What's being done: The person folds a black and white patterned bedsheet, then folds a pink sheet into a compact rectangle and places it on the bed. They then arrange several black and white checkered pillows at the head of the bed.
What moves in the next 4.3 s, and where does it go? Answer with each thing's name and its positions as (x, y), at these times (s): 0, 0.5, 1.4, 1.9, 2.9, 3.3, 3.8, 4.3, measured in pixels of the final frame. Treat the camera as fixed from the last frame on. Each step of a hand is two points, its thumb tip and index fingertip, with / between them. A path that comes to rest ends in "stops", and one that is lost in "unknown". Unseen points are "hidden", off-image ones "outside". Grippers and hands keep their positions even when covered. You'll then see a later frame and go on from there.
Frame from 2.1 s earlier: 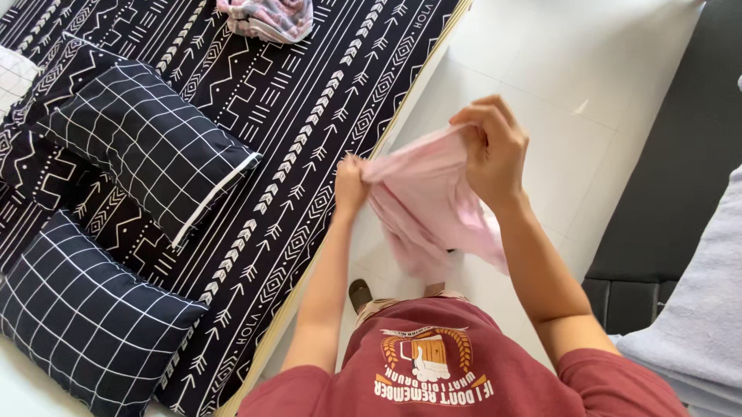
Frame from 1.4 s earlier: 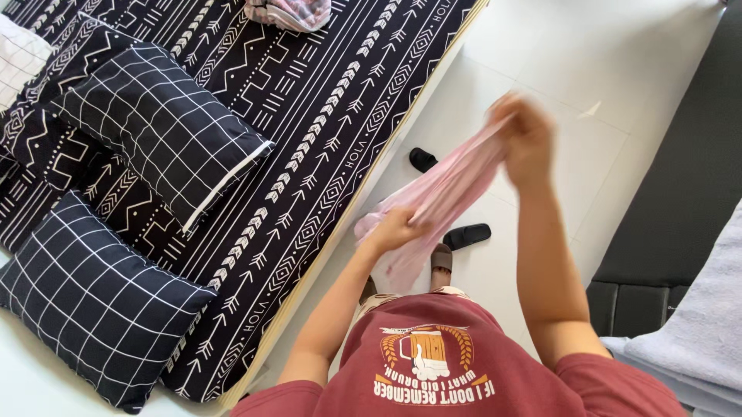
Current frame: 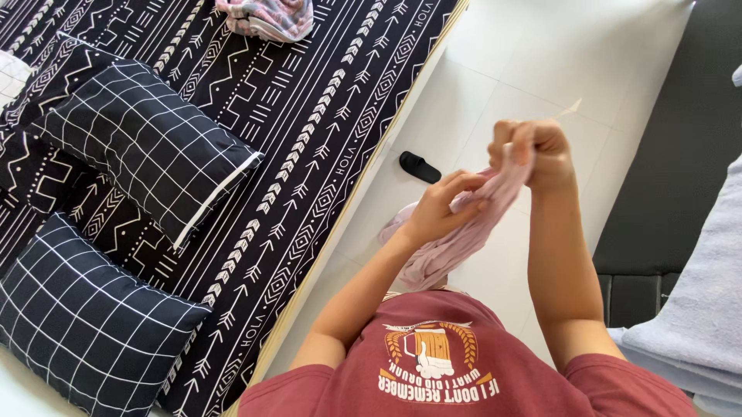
pink sheet: (464, 235) (464, 231) (468, 220) (461, 221) (463, 197) (457, 199) (453, 187) (453, 192)
left hand: (483, 202)/(483, 180) (477, 194)/(475, 182) (464, 211)/(468, 199) (442, 202)/(443, 198) (433, 211)/(438, 206) (413, 215)/(412, 209) (436, 229)/(438, 216) (386, 227)/(380, 217)
right hand: (513, 155)/(523, 164) (505, 166)/(509, 164) (517, 162)/(524, 163) (532, 162)/(530, 162) (513, 122)/(515, 120) (503, 120)/(506, 118) (471, 120)/(471, 115) (575, 99)/(570, 87)

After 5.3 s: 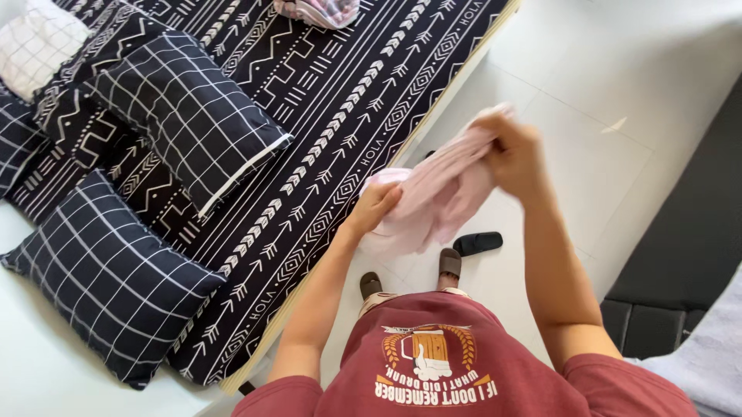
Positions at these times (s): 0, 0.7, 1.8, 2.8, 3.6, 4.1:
pink sheet: (435, 191) (476, 183) (464, 178) (469, 180) (483, 179) (448, 198)
left hand: (403, 193)/(404, 193) (423, 223)/(430, 215) (423, 221)/(418, 209) (415, 238)/(426, 231) (399, 232)/(396, 224) (394, 199)/(401, 189)
right hand: (482, 143)/(475, 128) (539, 109)/(534, 95) (517, 104)/(516, 94) (524, 108)/(523, 98) (566, 108)/(564, 94) (521, 154)/(526, 136)

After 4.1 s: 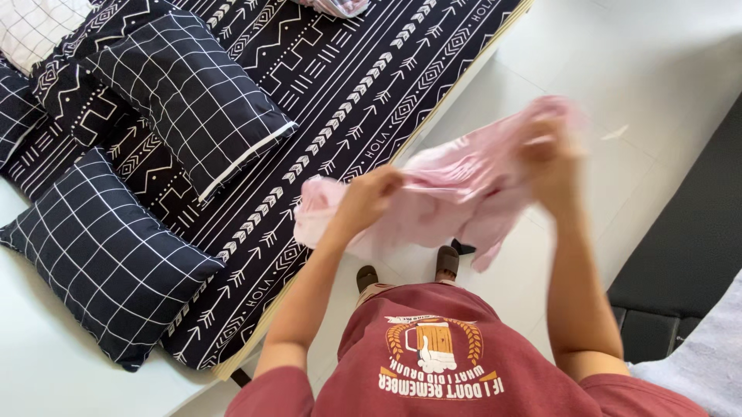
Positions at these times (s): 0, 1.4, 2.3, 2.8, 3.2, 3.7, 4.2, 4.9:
pink sheet: (446, 191) (437, 181) (390, 224) (370, 231) (375, 220) (382, 215) (397, 203) (392, 206)
left hand: (391, 190)/(400, 180) (359, 227)/(360, 220) (375, 223)/(371, 227) (273, 220)/(271, 221) (269, 226)/(278, 218) (271, 207)/(286, 203) (299, 247)/(288, 242) (439, 201)/(438, 185)
right hand: (522, 149)/(528, 129) (475, 134)/(479, 128) (415, 199)/(411, 193) (420, 200)/(421, 194) (443, 206)/(438, 200) (462, 196)/(459, 190) (465, 143)/(465, 136) (437, 166)/(431, 155)

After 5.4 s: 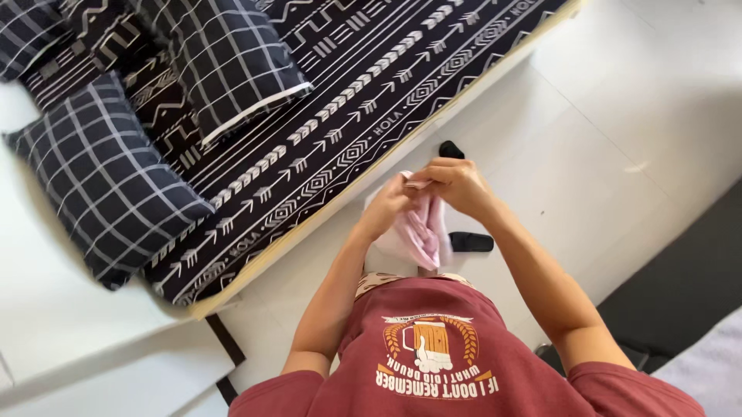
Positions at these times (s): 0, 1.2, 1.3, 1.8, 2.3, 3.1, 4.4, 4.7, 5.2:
pink sheet: (422, 226) (474, 187) (467, 187) (397, 206) (371, 169) (373, 133) (286, 158) (256, 218) (109, 109)
left hand: (412, 198)/(422, 180) (360, 236)/(351, 223) (352, 224)/(342, 212) (269, 244)/(257, 237) (267, 268)/(266, 266) (242, 182)/(242, 177) (117, 242)/(124, 238) (62, 203)/(75, 207) (152, 155)/(153, 139)
right hand: (423, 186)/(414, 175) (627, 95)/(631, 93) (622, 93)/(627, 91) (567, 140)/(561, 129) (476, 132)/(475, 131) (494, 79)/(489, 75) (440, 115)/(445, 98) (317, 88)/(332, 85) (135, 158)/(106, 110)

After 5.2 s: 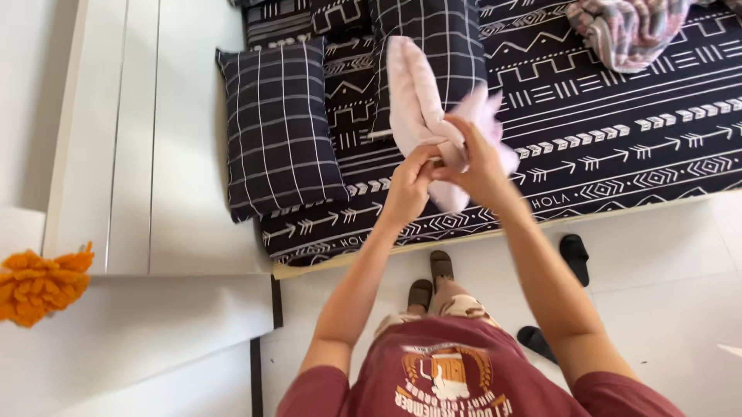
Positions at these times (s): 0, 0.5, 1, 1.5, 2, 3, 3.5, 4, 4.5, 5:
pink sheet: (438, 116) (393, 136) (247, 8) (164, 26) (194, 41) (222, 25) (236, 30) (244, 40) (222, 15) outside
black checkered pillow: (281, 127) (281, 127) (281, 127) (281, 127) (281, 127) (281, 127) (281, 127) (293, 109) (270, 79) (321, 47)
left hand: (436, 164)/(446, 152) (366, 205)/(354, 183) (218, 44)/(198, 27) (238, 176)/(243, 169) (287, 166)/(280, 148) (308, 145)/(306, 145) (267, 113)/(257, 125) (266, 119)/(254, 133) (263, 100)/(245, 97) (346, 125)/(346, 127)
right hand: (437, 167)/(448, 120) (445, 102)/(441, 79) outside (315, 157)/(313, 157) (288, 130)/(285, 115) (309, 56)/(322, 53) (310, 70)/(319, 78) (324, 86)/(345, 92) (313, 84)/(325, 86) (390, 106)/(386, 124)

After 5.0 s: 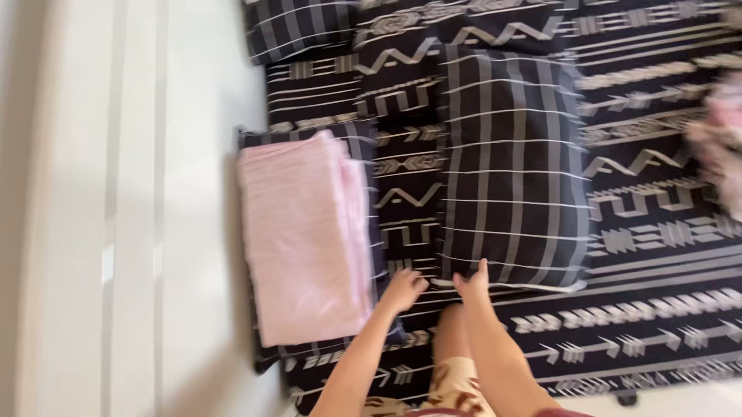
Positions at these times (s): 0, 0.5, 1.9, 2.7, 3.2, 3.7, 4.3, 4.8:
black checkered pillow with white edge: (510, 168) (493, 205) (353, 211) (321, 225) stops
left hand: (425, 281)/(419, 273) (426, 253)/(420, 260) (291, 305)/(268, 294) (366, 206)/(333, 201) (370, 202)/(319, 206) (365, 178)/(330, 163) (347, 131)/(327, 127) (323, 13)/(320, 17)
right hand: (483, 251)/(469, 264) (510, 319)/(504, 330) (403, 249)/(420, 246) (411, 188)/(406, 187) (421, 186)/(416, 189) (383, 189)/(381, 190) (373, 126)/(372, 131) outside

